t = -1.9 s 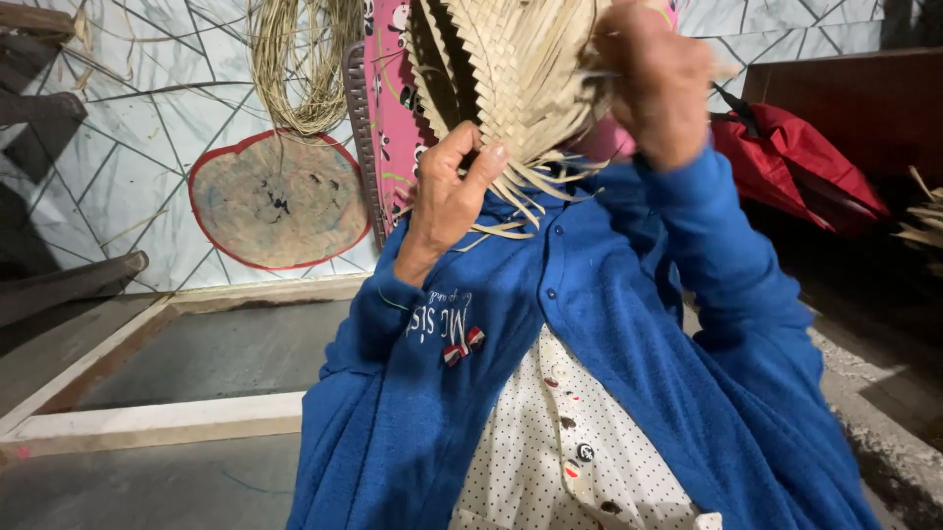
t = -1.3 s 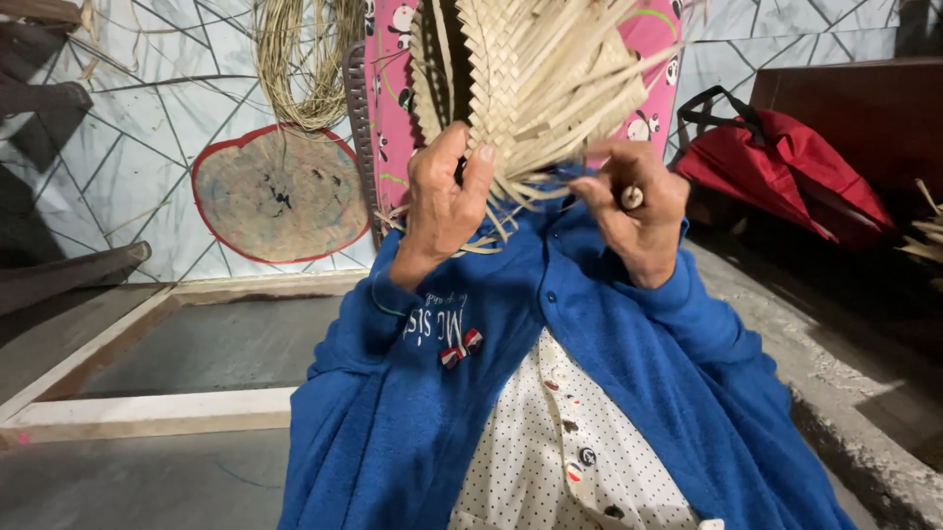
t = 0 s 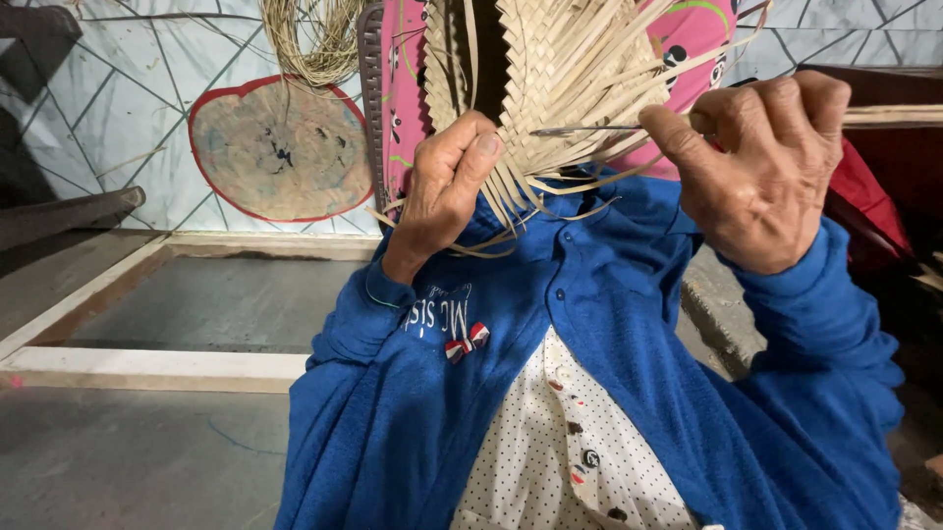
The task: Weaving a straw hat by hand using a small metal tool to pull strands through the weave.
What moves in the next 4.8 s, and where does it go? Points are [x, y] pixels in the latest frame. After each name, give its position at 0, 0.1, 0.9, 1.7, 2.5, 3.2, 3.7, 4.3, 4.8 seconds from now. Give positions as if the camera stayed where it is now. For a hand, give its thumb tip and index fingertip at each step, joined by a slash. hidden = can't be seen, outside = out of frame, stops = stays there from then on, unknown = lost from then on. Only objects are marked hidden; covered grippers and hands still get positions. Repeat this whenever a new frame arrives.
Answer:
partly woven straw hat: [545, 77] [545, 78] [543, 76] [533, 84] [536, 87] [531, 90] [529, 93] [525, 94] [531, 69]
metal weaving tool with wooden handle: [693, 122] [692, 126] [698, 110] [641, 84] [638, 87] [638, 81] [618, 86] [627, 92] [632, 70]
left hand: [491, 140]/[489, 168] [494, 144]/[492, 167] [511, 145]/[485, 168] [502, 137]/[472, 169] [499, 146]/[477, 175] [491, 144]/[472, 171] [481, 146]/[477, 165] [474, 144]/[463, 176] [479, 146]/[461, 178]
right hand: [711, 100]/[651, 111] [698, 100]/[645, 117] [701, 83]/[662, 98] [662, 92]/[614, 73] [656, 84]/[609, 77] [660, 71]/[632, 75] [637, 72]/[575, 74] [603, 114]/[605, 85] [609, 84]/[582, 88]

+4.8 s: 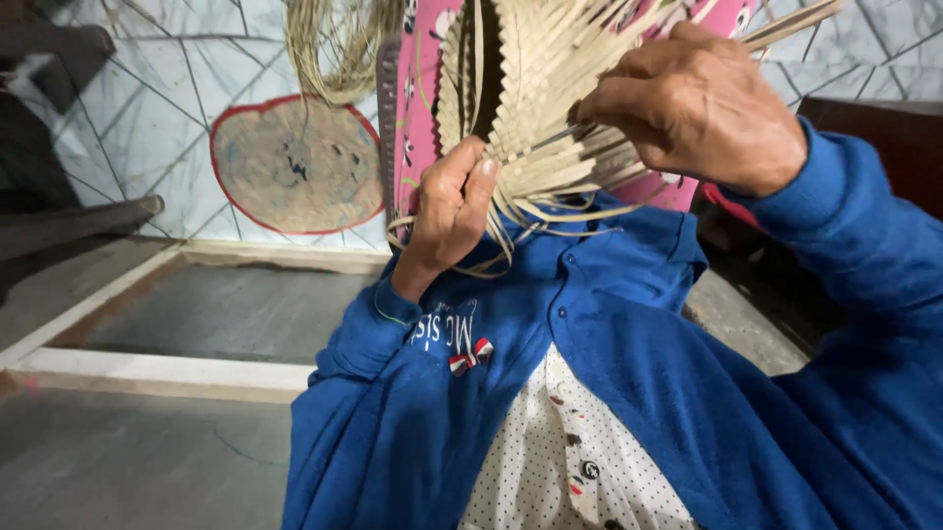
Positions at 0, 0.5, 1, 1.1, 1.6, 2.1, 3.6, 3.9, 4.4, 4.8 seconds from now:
partly woven straw hat: [539, 91] [527, 97] [527, 104] [528, 104] [543, 113] [544, 115] [533, 122] stops
metal weaving tool with wooden handle: [634, 94] [623, 91] [607, 96] [607, 95] [640, 92] [675, 115] [622, 99] [618, 100] [614, 117] [600, 114]
left hand: [489, 161]/[471, 190] [477, 161]/[454, 188] [479, 162]/[463, 185] [481, 159]/[467, 185] [502, 161]/[488, 185] [502, 158]/[488, 181] [506, 154]/[519, 144] [503, 154]/[501, 169] [487, 156]/[471, 182] [496, 156]/[485, 179]
right hand: [612, 107]/[587, 110] [583, 112]/[572, 113] [588, 99]/[574, 100] [588, 94]/[571, 98] [636, 101]/[609, 92] [672, 103]/[654, 112] [645, 112]/[590, 102] [648, 103]/[592, 97] [627, 124]/[598, 115] [615, 101]/[562, 110]

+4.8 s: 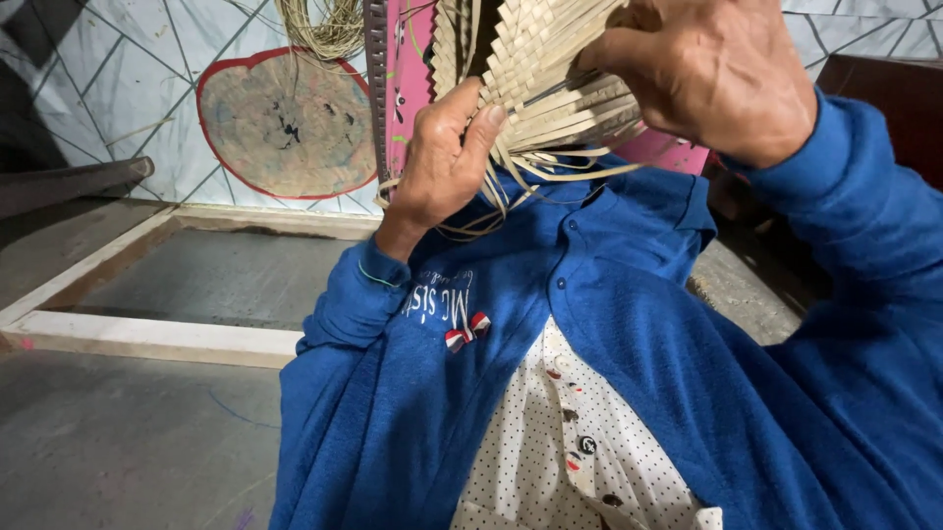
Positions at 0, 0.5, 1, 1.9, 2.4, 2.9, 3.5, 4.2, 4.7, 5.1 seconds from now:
right hand: [636, 43]/[575, 54] [626, 64]/[607, 69] [632, 73]/[605, 63] [608, 65]/[592, 62] [608, 55]/[596, 56] [602, 48]/[593, 49] [593, 46]/[588, 57] stops

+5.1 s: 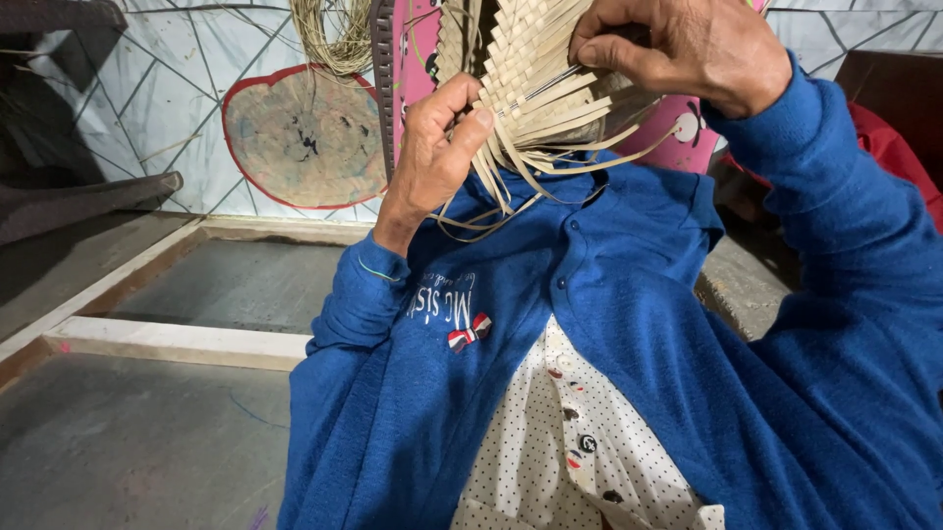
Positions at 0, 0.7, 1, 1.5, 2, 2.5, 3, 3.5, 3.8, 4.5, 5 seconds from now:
partly woven straw hat: [533, 68] [549, 61] [549, 51] [553, 39] [544, 22] [547, 25] [549, 30] [542, 31] [538, 31] [539, 41] [557, 41]
metal weaving tool with wooden handle: [604, 52] [669, 29] [721, 36] [689, 17] [656, 4] [670, 9] [687, 17] [654, 22] [657, 25] [637, 32] [653, 28]
left hand: [488, 110]/[469, 133] [489, 107]/[468, 134] [498, 105]/[469, 136] [508, 88]/[478, 118] [500, 78]/[465, 113] [498, 88]/[472, 126] [496, 89]/[473, 130] [495, 88]/[469, 125] [478, 92]/[475, 122] [488, 97]/[477, 131] [502, 101]/[488, 127]
right hand: [582, 50]/[582, 59] [659, 27]/[652, 18] [688, 21]/[702, 28] outside/[658, 25] [618, 9]/[606, 21] [628, 17]/[610, 19] outside/[631, 26] [646, 3]/[605, 27] outside/[604, 31] [619, 29]/[599, 39] [611, 37]/[607, 32]

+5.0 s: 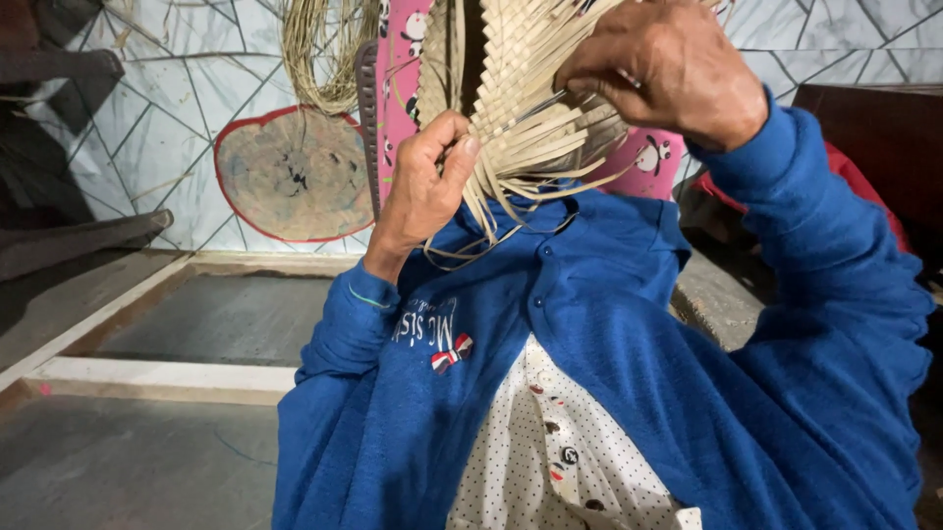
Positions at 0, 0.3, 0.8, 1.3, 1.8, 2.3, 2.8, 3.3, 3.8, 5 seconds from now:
metal weaving tool with wooden handle: [601, 74] [623, 76] [656, 93] [639, 96] [635, 94] [610, 91] [586, 107] [612, 92] [599, 91] [551, 194]
left hand: [473, 137]/[462, 161] [481, 140]/[469, 163] [475, 136]/[467, 157] [485, 161]/[469, 135] [466, 145]/[465, 132] [465, 135]/[463, 140] [467, 138]/[465, 140] [471, 139]/[469, 141] [465, 131]/[468, 147] [474, 147]/[481, 140]
right hand: [565, 82]/[563, 77] [593, 83]/[586, 78] [627, 93]/[620, 95] [604, 88]/[594, 94] [592, 91]/[595, 88] [577, 93]/[573, 72] [562, 96]/[566, 97] [583, 100]/[580, 81] [547, 99]/[534, 71] [524, 192]/[530, 198]

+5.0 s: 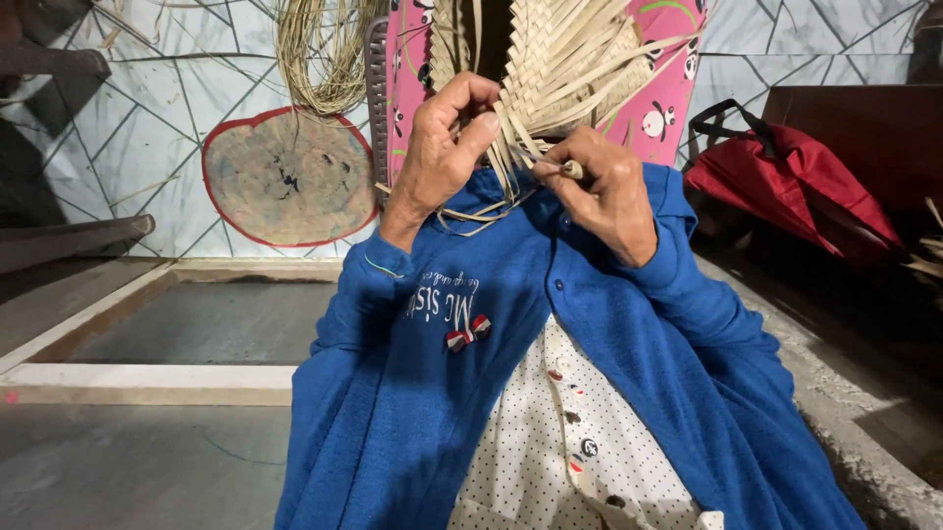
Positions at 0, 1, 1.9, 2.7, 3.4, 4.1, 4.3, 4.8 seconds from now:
partly woven straw hat: [539, 71] [546, 63] [563, 55] [567, 56] [571, 52] [569, 45] [566, 43] [551, 39]
metal weaving tool with wooden handle: [569, 168] [628, 152] [580, 165] [577, 164] [577, 163] [573, 156] stops
left hand: [493, 117]/[500, 110] [501, 92]/[480, 120] [513, 82]/[490, 123] [506, 81]/[491, 119] [509, 94]/[488, 45] [497, 81]/[502, 60] [492, 75]/[489, 59] [488, 102]/[487, 109]
right hand: [542, 165]/[547, 173] [622, 164]/[608, 138] [610, 218]/[577, 151] [597, 178]/[566, 142] [593, 167]/[564, 135] [591, 168]/[560, 134] [586, 168]/[554, 134] [581, 167]/[552, 139]

